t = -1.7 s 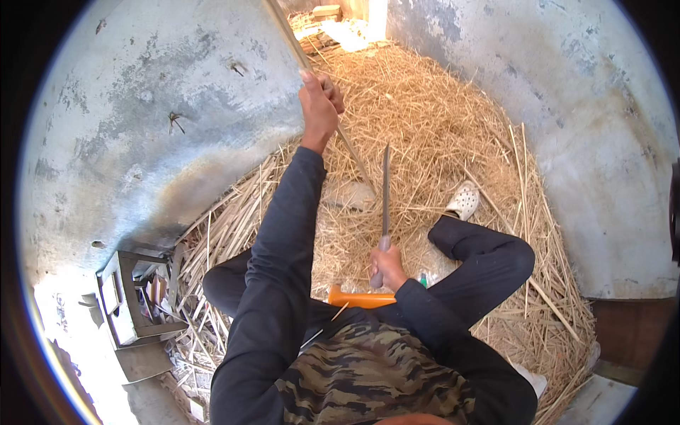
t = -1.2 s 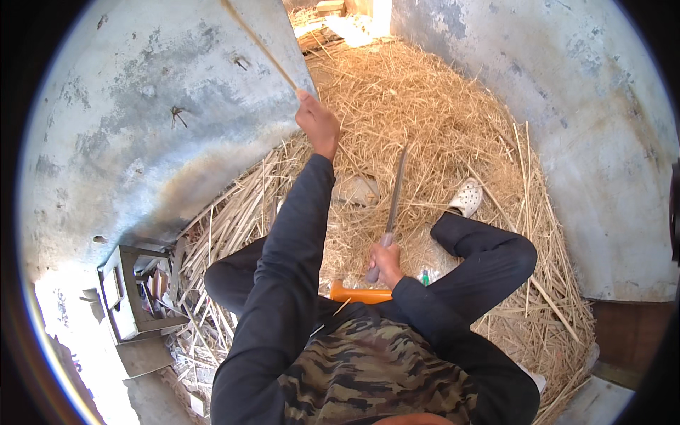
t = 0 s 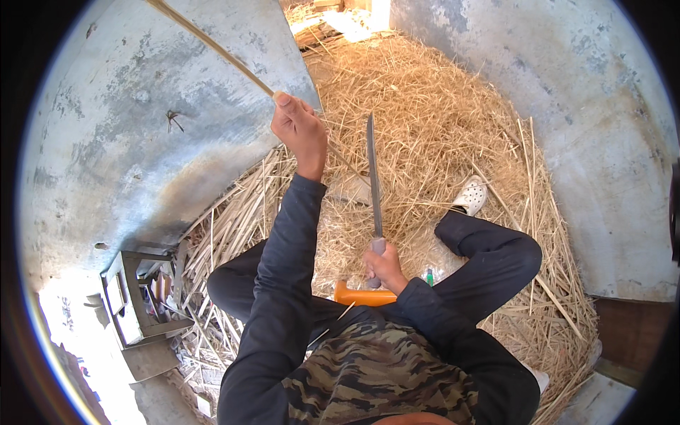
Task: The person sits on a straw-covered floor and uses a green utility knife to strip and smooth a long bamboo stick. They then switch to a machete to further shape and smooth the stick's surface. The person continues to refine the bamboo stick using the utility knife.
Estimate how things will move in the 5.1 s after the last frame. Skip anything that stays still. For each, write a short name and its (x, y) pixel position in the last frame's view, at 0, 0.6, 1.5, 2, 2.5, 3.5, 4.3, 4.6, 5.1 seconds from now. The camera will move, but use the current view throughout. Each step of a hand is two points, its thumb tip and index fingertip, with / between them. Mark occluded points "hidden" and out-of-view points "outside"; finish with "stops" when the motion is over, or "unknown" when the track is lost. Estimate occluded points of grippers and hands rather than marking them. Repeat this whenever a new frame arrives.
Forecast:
long bamboo stick: (287, 106) (290, 91) (303, 82) (314, 85) (290, 98) (289, 93) (310, 73) (302, 76) (295, 84)
machete with grey handle: (376, 202) (376, 213) (394, 198) (374, 220) (376, 222) (379, 224) (403, 180) (388, 161) (422, 156)
left hand: (277, 95)/(303, 117) (272, 73)/(296, 96) (293, 64)/(314, 91) (296, 64)/(315, 91) (283, 80)/(301, 102) (276, 71)/(297, 95) (299, 49)/(317, 73) (292, 52)/(311, 73) (283, 64)/(304, 84)
right hand: (366, 253)/(370, 252) (366, 267)/(372, 263) (375, 249)/(382, 248) (373, 254)/(379, 254) (369, 257)/(374, 254) (370, 262)/(375, 260) (360, 245)/(365, 245) (366, 231)/(373, 232) (384, 219)/(391, 220)

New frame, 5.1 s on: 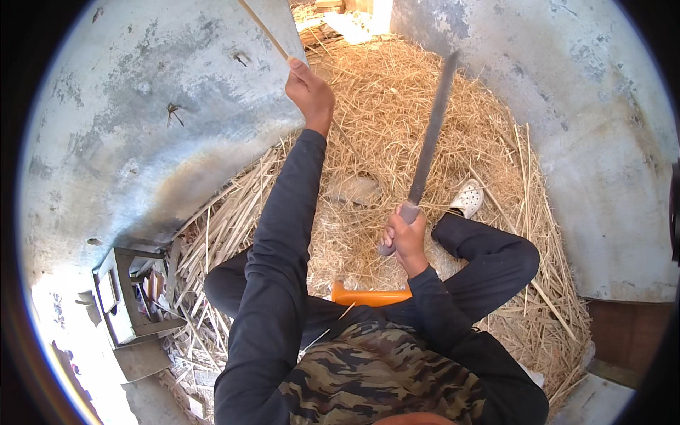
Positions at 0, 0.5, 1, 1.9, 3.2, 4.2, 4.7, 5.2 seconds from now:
long bamboo stick: (304, 81) (314, 79) (309, 84) (317, 96) (305, 87) (289, 101) (295, 93) (294, 92)
machete with grey handle: (425, 157) (422, 160) (424, 158) (414, 178) (381, 174) (336, 171) (336, 176) (340, 184)
left hand: (293, 60)/(312, 81) (305, 61)/(324, 87) (300, 63)/(318, 85) (314, 91)/(329, 114) (294, 68)/(313, 92) (263, 85)/(290, 105) (271, 73)/(296, 97) (272, 73)/(295, 96)
right hand: (385, 219)/(393, 220) (381, 227)/(388, 224) (384, 226)/(389, 227) (397, 243)/(403, 239) (355, 237)/(359, 238) (336, 231)/(339, 228) (331, 232)/(334, 232) (337, 236)/(340, 235)

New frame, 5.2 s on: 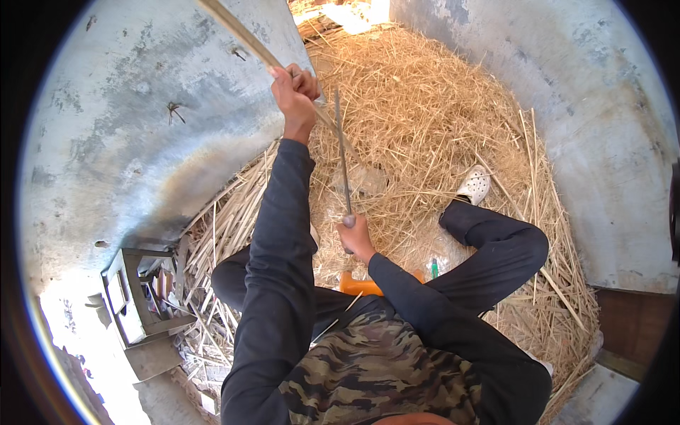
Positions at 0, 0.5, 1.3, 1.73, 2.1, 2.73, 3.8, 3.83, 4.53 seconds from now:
long bamboo stick: (291, 83) (186, 108) (354, 146) (417, 118) (351, 107) (311, 76) (294, 88) (292, 86) (266, 101)
machete with grey handle: (344, 173) (382, 210) (470, 80) (522, 21) (448, 25) (446, 169) (398, 180) (398, 187) (378, 206)
left hand: (267, 66)/(292, 87) (136, 134)/(178, 118) (284, 176)/(318, 140) (360, 171)/(346, 156) (359, 121)/(359, 124) (324, 78)/(327, 83) (284, 72)/(301, 88) (283, 73)/(301, 89) (250, 83)/(268, 97)
right hand: (343, 226)/(345, 224) (373, 233)/(374, 235) (401, 117)/(403, 111) (438, 88)/(432, 78) (415, 112)/(408, 90) (426, 215)/(426, 212) (379, 231)/(384, 237) (380, 234)/(384, 241) (375, 236)/(378, 243)

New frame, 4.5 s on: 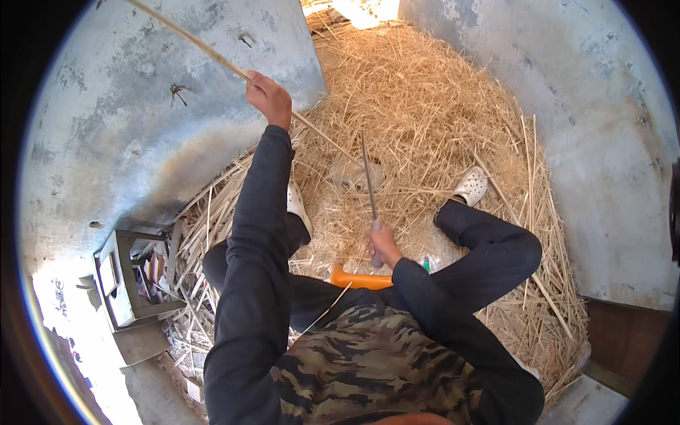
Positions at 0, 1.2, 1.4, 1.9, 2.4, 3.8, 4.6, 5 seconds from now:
long bamboo stick: (266, 90) (272, 82) (273, 81) (281, 80) (282, 84) (269, 83) (268, 83) (254, 92)
machete with grey handle: (372, 201) (388, 160) (370, 209) (385, 213) (387, 209) (391, 164) (386, 180) (389, 146)
left hand: (251, 72)/(268, 86) (263, 67)/(280, 81) (263, 60)/(281, 74) (273, 60)/(292, 74) (272, 64)/(292, 78) (260, 71)/(276, 83) (256, 68)/(277, 83) (241, 79)/(264, 92)
right hand: (368, 231)/(371, 238) (367, 214)/(371, 217) (369, 237)/(373, 238) (378, 225)/(381, 227) (378, 233)/(382, 235) (384, 213)/(389, 224) (369, 222)/(372, 225) (370, 205)/(372, 207)

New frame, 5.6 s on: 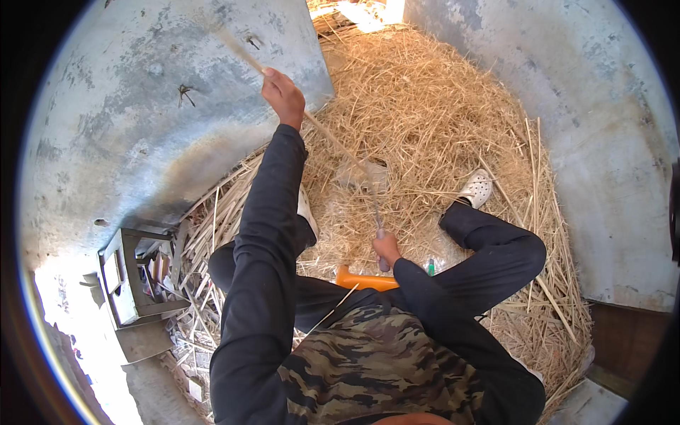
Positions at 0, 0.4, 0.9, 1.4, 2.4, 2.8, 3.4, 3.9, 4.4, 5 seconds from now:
long bamboo stick: (276, 84) (269, 91) (261, 102) (284, 86) (274, 91) (272, 91) (283, 85) (281, 83) (265, 101) (258, 98)
machete with grey handle: (377, 218) (380, 211) (374, 170) (377, 212) (379, 220) (378, 182) (370, 212) (375, 223) (372, 220) (378, 207)
left hand: (266, 70)/(285, 86) (258, 76)/(277, 90) (248, 89)/(268, 101) (277, 74)/(296, 86) (261, 76)/(282, 92) (254, 78)/(277, 96) (273, 70)/(295, 89) (270, 66)/(292, 86) (247, 88)/(269, 105) (240, 86)/(260, 94)
right hand: (376, 229)/(379, 230) (373, 227)/(377, 230) (369, 222)/(375, 221) (376, 234)/(379, 237) (378, 239)/(381, 242) (368, 231)/(370, 233) (370, 239)/(373, 241) (371, 239)/(373, 241) (365, 243)/(368, 244) (373, 238)/(373, 240)

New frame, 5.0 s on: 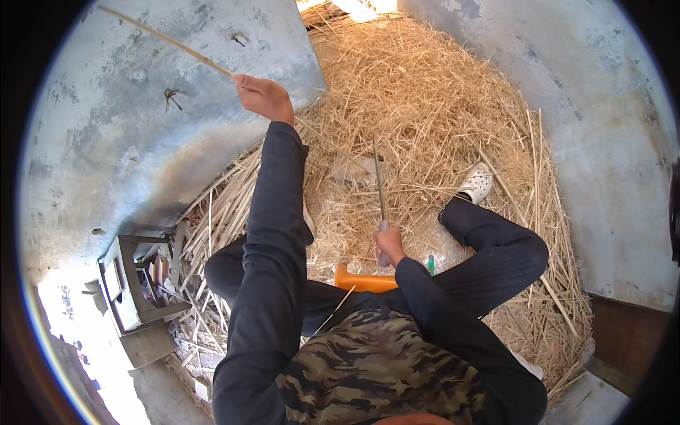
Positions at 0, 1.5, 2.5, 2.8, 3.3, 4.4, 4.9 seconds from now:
long bamboo stick: (255, 90) (279, 79) (286, 78) (286, 94) (276, 92) (205, 111) (177, 187)
machete with grey handle: (381, 202) (384, 207) (384, 204) (382, 171) (407, 155) (419, 182) (550, 192)
left hand: (235, 78)/(257, 86) (267, 64)/(284, 73) (278, 60)/(290, 68) (273, 86)/(295, 95) (262, 83)/(285, 91) (178, 108)/(213, 105) (139, 217)/(166, 191)
right hand: (376, 234)/(376, 236) (374, 232)/(377, 232) (380, 227)/(382, 229) (374, 223)/(377, 224) (382, 212)/(386, 215) (408, 209)/(411, 212) (533, 232)/(536, 232)

